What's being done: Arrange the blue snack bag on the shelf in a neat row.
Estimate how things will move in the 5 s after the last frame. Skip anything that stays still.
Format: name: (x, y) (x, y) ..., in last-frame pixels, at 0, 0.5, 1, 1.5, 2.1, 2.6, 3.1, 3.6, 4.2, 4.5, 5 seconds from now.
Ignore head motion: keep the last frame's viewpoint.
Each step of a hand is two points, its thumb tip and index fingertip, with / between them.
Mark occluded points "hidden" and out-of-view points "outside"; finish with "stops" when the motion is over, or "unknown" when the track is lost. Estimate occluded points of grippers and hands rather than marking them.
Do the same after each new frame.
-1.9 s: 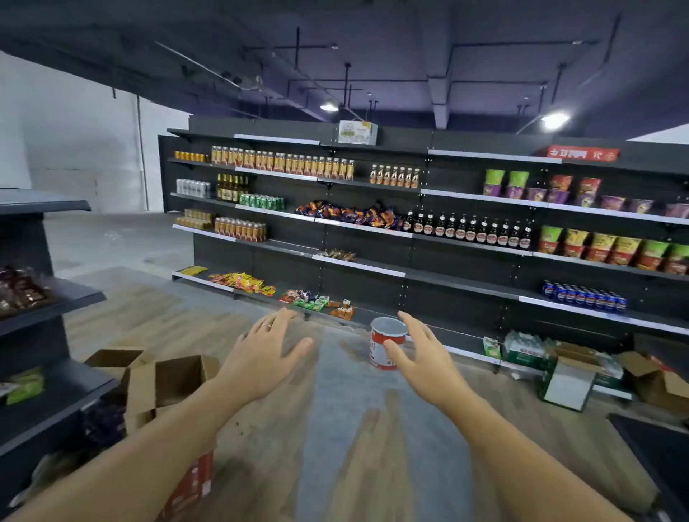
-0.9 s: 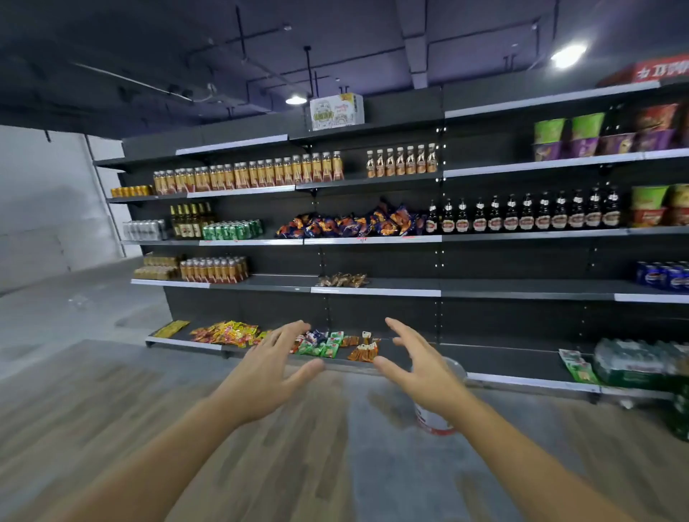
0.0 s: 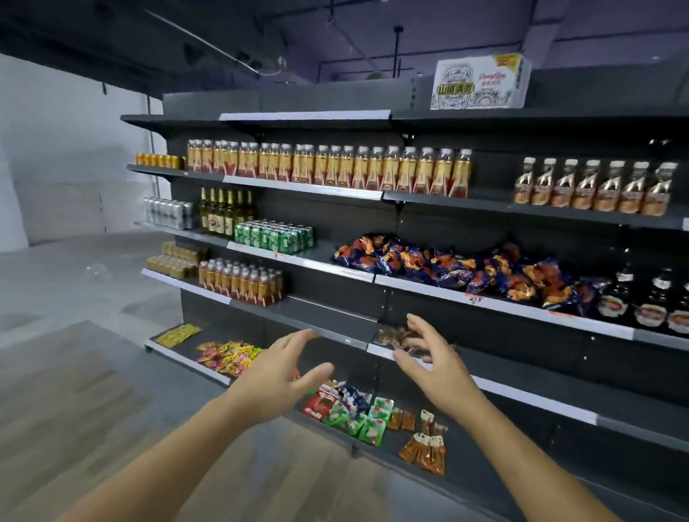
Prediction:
blue snack bag: hidden hidden hidden (342, 246) (342, 246) (338, 240) (338, 236) (338, 235) (331, 226) (324, 212) (324, 212)
left hand: (333, 363)/(321, 328) (329, 270)/(322, 260) (317, 243)/(316, 238) (337, 234)/(337, 234) (336, 236)/(335, 238) (342, 249)/(339, 251) (337, 243)/(336, 240) (339, 243)/(336, 243) (335, 235)/(328, 237) (345, 235)/(344, 237) (360, 241)/(360, 245)
right hand: (394, 349)/(406, 311) (363, 270)/(371, 260) (333, 247)/(340, 239) (346, 235)/(353, 230) (345, 230)/(352, 226) (336, 240)/(338, 239) (346, 252)/(349, 252) (348, 248)/(349, 250) (351, 242)/(351, 242) (375, 236)/(382, 235) (372, 241)/(376, 242)

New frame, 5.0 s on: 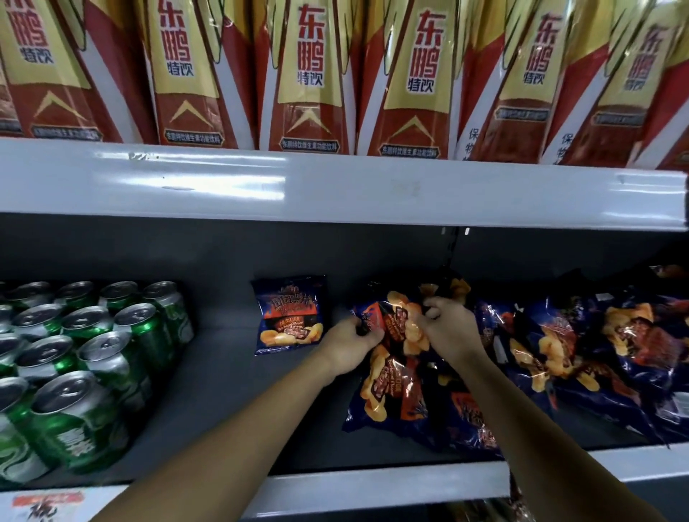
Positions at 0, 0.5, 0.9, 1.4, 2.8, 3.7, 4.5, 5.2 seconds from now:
blue snack bag: (394, 321) (330, 284) (277, 326) (279, 343) (240, 337) stops
blue snack bag: (390, 393) (390, 393) (390, 393) (390, 393) (390, 393) (337, 335) (279, 367) (272, 375)
left hand: (385, 326)/(374, 326) (323, 297)/(315, 300) (277, 320)/(269, 313) (276, 344)/(271, 332) (330, 361)/(322, 372) (335, 349)/(323, 337) (261, 366)/(262, 368) (257, 350)/(237, 348)
right hand: (415, 311)/(420, 308) (367, 298)/(371, 307) (330, 306)/(327, 302) (319, 331)/(328, 338) (394, 318)/(390, 312) (380, 341)/(374, 327) (306, 346)/(306, 340) (328, 319)/(337, 324)

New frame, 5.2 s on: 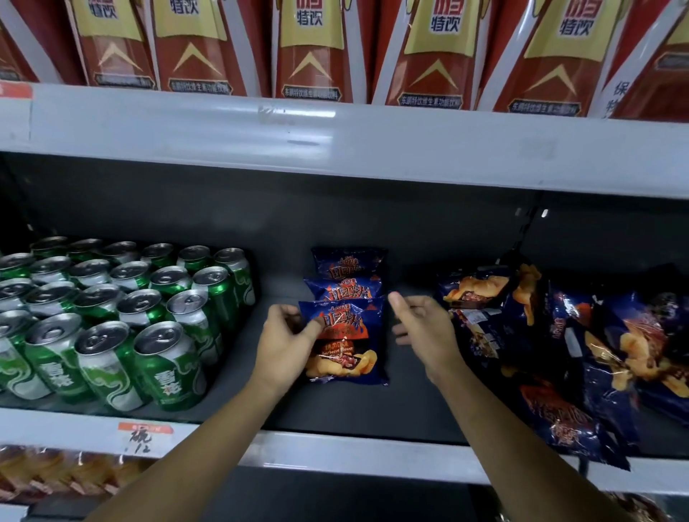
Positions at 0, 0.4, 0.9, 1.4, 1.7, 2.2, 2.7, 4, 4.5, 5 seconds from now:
blue snack bag: (343, 341) (345, 309) stops
blue snack bag: (474, 288) (465, 292) (467, 264) (410, 311) (383, 335) (356, 350) (335, 376) (361, 372) stops
blue snack bag: (479, 335) (479, 335) (479, 335) (479, 335) (479, 335) (479, 335) (479, 335) (479, 335) (551, 341) (524, 310)
left hand: (320, 318)/(301, 315) (302, 307)/(296, 303) (355, 304)/(350, 297) (400, 344)/(393, 322) (367, 329)/(371, 315) (340, 335)/(315, 295) (322, 368)/(305, 330) (384, 309)/(385, 308) (490, 321)/(477, 340) (471, 301)/(456, 296)
right hand: (392, 295)/(398, 301) (470, 284)/(475, 256) (475, 263)/(485, 246) (432, 302)/(434, 304) (435, 311)/(431, 271) (380, 362)/(387, 354) (354, 387)/(371, 377) (460, 319)/(458, 317) (524, 322)/(522, 312) (523, 301)/(516, 295)

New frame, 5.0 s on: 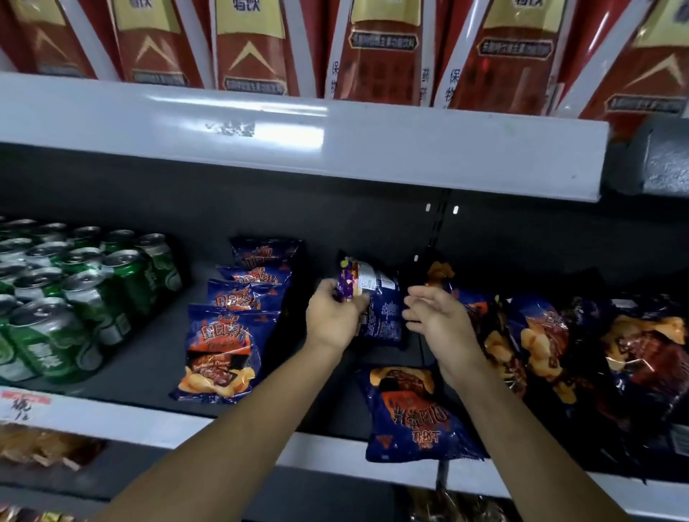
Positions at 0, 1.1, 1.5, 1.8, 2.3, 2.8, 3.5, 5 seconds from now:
blue snack bag: (371, 301) (350, 264) (352, 299) (363, 283) (342, 284) (339, 290) (335, 265) (335, 265)
blue snack bag: (415, 414) (415, 414) (415, 414) (415, 414) (415, 414) (415, 414) (432, 432) (362, 296)
left hand: (366, 295)/(354, 289) (352, 289)/(346, 276) (346, 287)/(337, 250) (333, 282)/(309, 265) (338, 312)/(323, 293) (330, 324)/(325, 304) (415, 385)/(377, 387) (342, 296)/(311, 280)
right hand: (411, 296)/(404, 290) (386, 285)/(384, 267) (383, 281)/(385, 263) (396, 280)/(401, 272) (374, 293)/(370, 292) (362, 296)/(366, 300) (409, 292)/(397, 292) (388, 301)/(387, 303)

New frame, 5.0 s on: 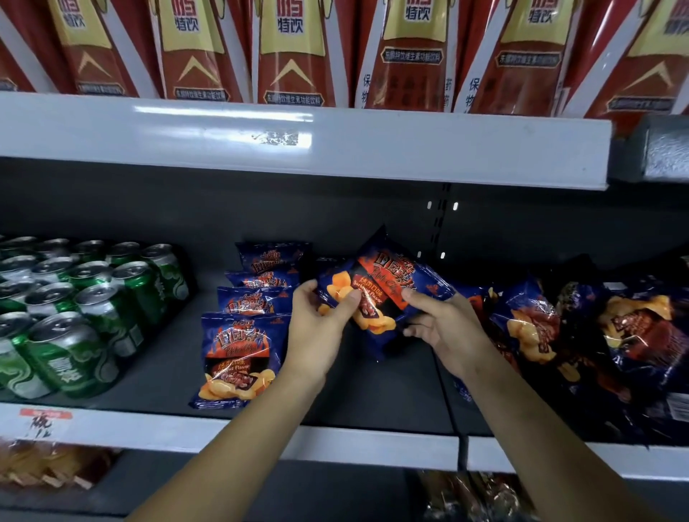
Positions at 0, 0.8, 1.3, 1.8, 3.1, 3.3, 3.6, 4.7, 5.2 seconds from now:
blue snack bag: (382, 291) (371, 305) (358, 305) (346, 301) (344, 289) stops
blue snack bag: (502, 361) (502, 361) (502, 361) (502, 361) (452, 340) (424, 314) (415, 327) (355, 328) (345, 325)
left hand: (359, 293)/(326, 280) (348, 311)/(347, 296) (348, 316)/(327, 298) (358, 332)/(344, 307) (412, 350)/(398, 332) (390, 331)/(378, 312) (365, 301)/(352, 301) (364, 370)/(346, 328) (348, 363)/(334, 327)
right hand: (401, 295)/(399, 298) (396, 306)/(394, 290) (380, 317)/(381, 303) (362, 312)/(378, 302) (485, 293)/(477, 288) (435, 303)/(435, 288) (411, 308)/(413, 294) (367, 331)/(365, 322) (352, 326)/(363, 330)

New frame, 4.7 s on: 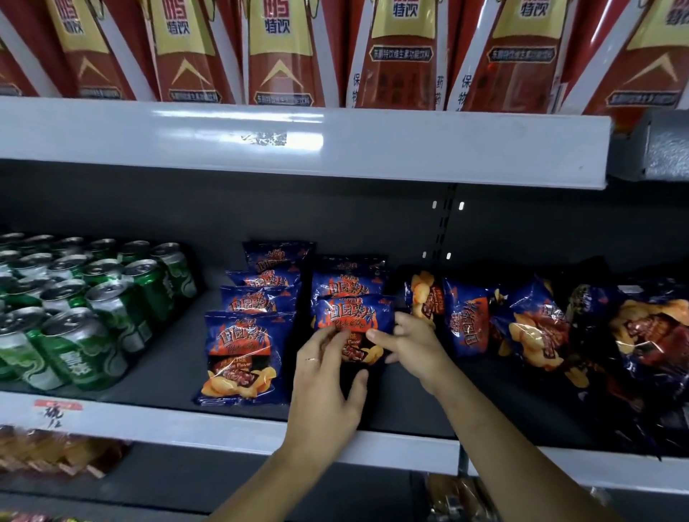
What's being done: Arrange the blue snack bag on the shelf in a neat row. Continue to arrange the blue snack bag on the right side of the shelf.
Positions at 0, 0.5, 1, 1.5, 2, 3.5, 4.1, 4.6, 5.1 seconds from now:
blue snack bag: (537, 327) (537, 327) (537, 327) (542, 324) (522, 313) (341, 361) (336, 360) (321, 363) (321, 363)
blue snack bag: (470, 320) (470, 320) (470, 320) (470, 320) (470, 320) (470, 320) (470, 320) (470, 320) (486, 318)
left hand: (363, 370)/(347, 327) (349, 362)/(336, 327) (410, 350)/(407, 338) (535, 310)/(503, 331) (493, 309)/(462, 298) (330, 389)/(315, 368) (323, 381)/(316, 374) (439, 344)/(437, 348) (476, 327)/(451, 327)
right hand: (369, 332)/(367, 322) (354, 326)/(366, 330) (437, 324)/(428, 325) (566, 327)/(548, 325) (588, 327)/(583, 326) (356, 358)/(359, 356) (367, 347)/(377, 335) (456, 332)/(452, 332) (533, 313)/(526, 312)

